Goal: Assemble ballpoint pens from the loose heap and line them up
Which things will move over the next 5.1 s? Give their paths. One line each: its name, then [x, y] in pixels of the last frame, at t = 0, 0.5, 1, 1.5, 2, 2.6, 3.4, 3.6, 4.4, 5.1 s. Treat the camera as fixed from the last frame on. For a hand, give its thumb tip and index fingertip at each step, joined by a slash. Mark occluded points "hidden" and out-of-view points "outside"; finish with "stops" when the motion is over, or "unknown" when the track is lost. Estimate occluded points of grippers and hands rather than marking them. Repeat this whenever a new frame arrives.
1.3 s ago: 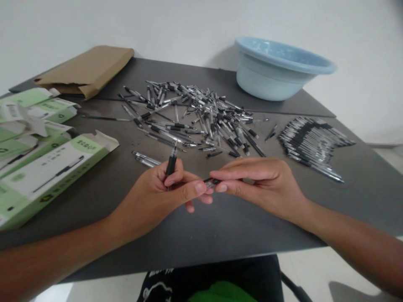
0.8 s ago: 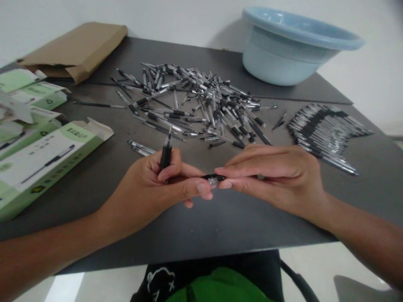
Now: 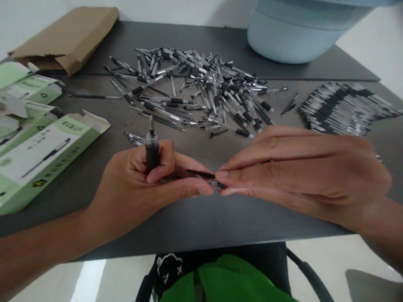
clear ballpoint pen with black grip: [152, 159] [136, 158] [140, 176] [145, 170] [139, 168] [152, 157] [160, 152] [154, 150] [156, 157] [157, 157]
black pen cap clip: [207, 175] [228, 177] [224, 188] [219, 182] [214, 182] [210, 179] [214, 175] [210, 172] [209, 179] [206, 190]
clear plastic pen cap: [213, 183] [200, 168] [207, 180] [211, 182] [209, 181] [211, 174] [210, 170] [210, 165] [211, 173] [211, 180]
left hand: [214, 185]/[152, 188] [204, 172]/[142, 189] [211, 183]/[141, 205] [213, 188]/[146, 201] [211, 184]/[143, 205] [206, 175]/[153, 190] [208, 177]/[156, 178] [208, 175]/[152, 177] [212, 176]/[155, 184] [212, 179]/[160, 183]
right hand: [235, 203]/[222, 203] [239, 182]/[244, 174] [226, 199]/[231, 197] [220, 206]/[224, 193] [220, 208]/[217, 192] [220, 195]/[218, 193] [217, 178]/[216, 172] [214, 181]/[213, 171] [215, 186]/[205, 177] [213, 194]/[209, 187]

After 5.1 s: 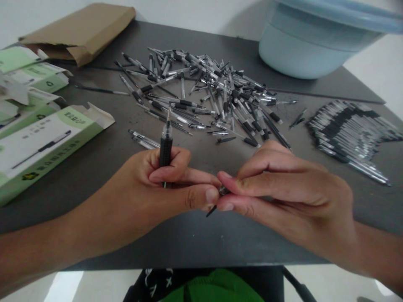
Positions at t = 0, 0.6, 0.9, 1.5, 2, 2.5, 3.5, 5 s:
clear ballpoint pen with black grip: [165, 160] [162, 160] [166, 157] [153, 147] [154, 149] [153, 157] [158, 152] [167, 147]
black pen cap clip: [217, 202] [216, 210] [221, 189] [222, 180] [224, 188] [229, 199] [223, 193] [225, 178]
clear plastic pen cap: [222, 191] [221, 181] [221, 176] [218, 171] [220, 180] [225, 186] [222, 179] [221, 177]
left hand: [222, 190]/[165, 190] [221, 195]/[160, 191] [219, 174]/[163, 180] [215, 168]/[156, 178] [214, 175]/[155, 181] [221, 184]/[152, 191] [222, 179]/[155, 186] [219, 175]/[160, 170]
right hand: [223, 208]/[221, 200] [224, 217]/[218, 206] [213, 216]/[215, 163] [210, 191]/[209, 152] [219, 195]/[210, 161] [219, 202]/[213, 166] [232, 189]/[217, 172] [235, 186]/[228, 182]

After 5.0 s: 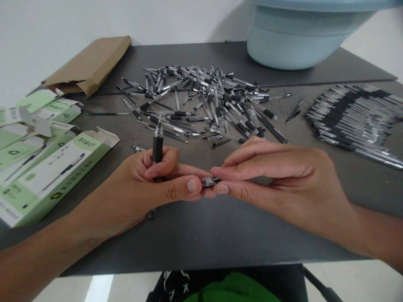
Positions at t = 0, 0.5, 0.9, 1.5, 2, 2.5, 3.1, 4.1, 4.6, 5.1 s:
clear ballpoint pen with black grip: [157, 161] [145, 177] [145, 167] [158, 179] [158, 154] [149, 155] [165, 162] [157, 160] [158, 149] [173, 137]
black pen cap clip: [212, 183] [212, 191] [211, 194] [213, 194] [213, 179] [215, 183] [217, 183] [214, 188] [218, 168] [238, 144]
clear plastic pen cap: [207, 182] [209, 188] [209, 189] [210, 192] [208, 176] [207, 179] [211, 180] [210, 174] [208, 146] [208, 146]
left hand: [206, 180]/[154, 181] [205, 185]/[148, 204] [209, 186]/[149, 202] [204, 188]/[158, 207] [211, 174]/[159, 178] [206, 177]/[147, 185] [228, 182]/[166, 185] [214, 176]/[160, 183] [204, 153]/[163, 167] [192, 143]/[188, 142]
right hand: [221, 190]/[211, 187] [221, 198]/[215, 198] [218, 199]/[215, 203] [215, 209]/[210, 204] [219, 189]/[209, 178] [223, 195]/[216, 195] [222, 190]/[213, 187] [227, 195]/[216, 188] [226, 161]/[223, 156] [244, 135]/[240, 138]

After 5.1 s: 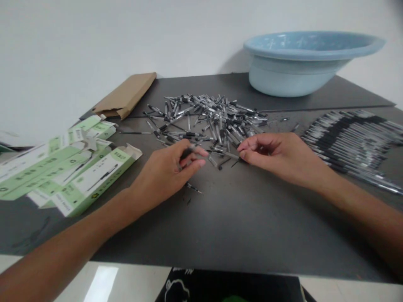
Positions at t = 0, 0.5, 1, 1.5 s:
clear ballpoint pen with black grip: [184, 154] [186, 150] [188, 145] [187, 159]
black pen cap clip: [236, 162] [242, 159] [235, 165] [245, 181]
clear plastic pen cap: [214, 163] [224, 159] [229, 158] [222, 159]
left hand: [199, 159]/[196, 158] [214, 162]/[213, 163] [223, 159]/[195, 165] [226, 159]/[188, 161]
right hand: [241, 155]/[239, 156] [249, 153]/[244, 153] [242, 164]/[236, 158] [244, 176]/[237, 169]

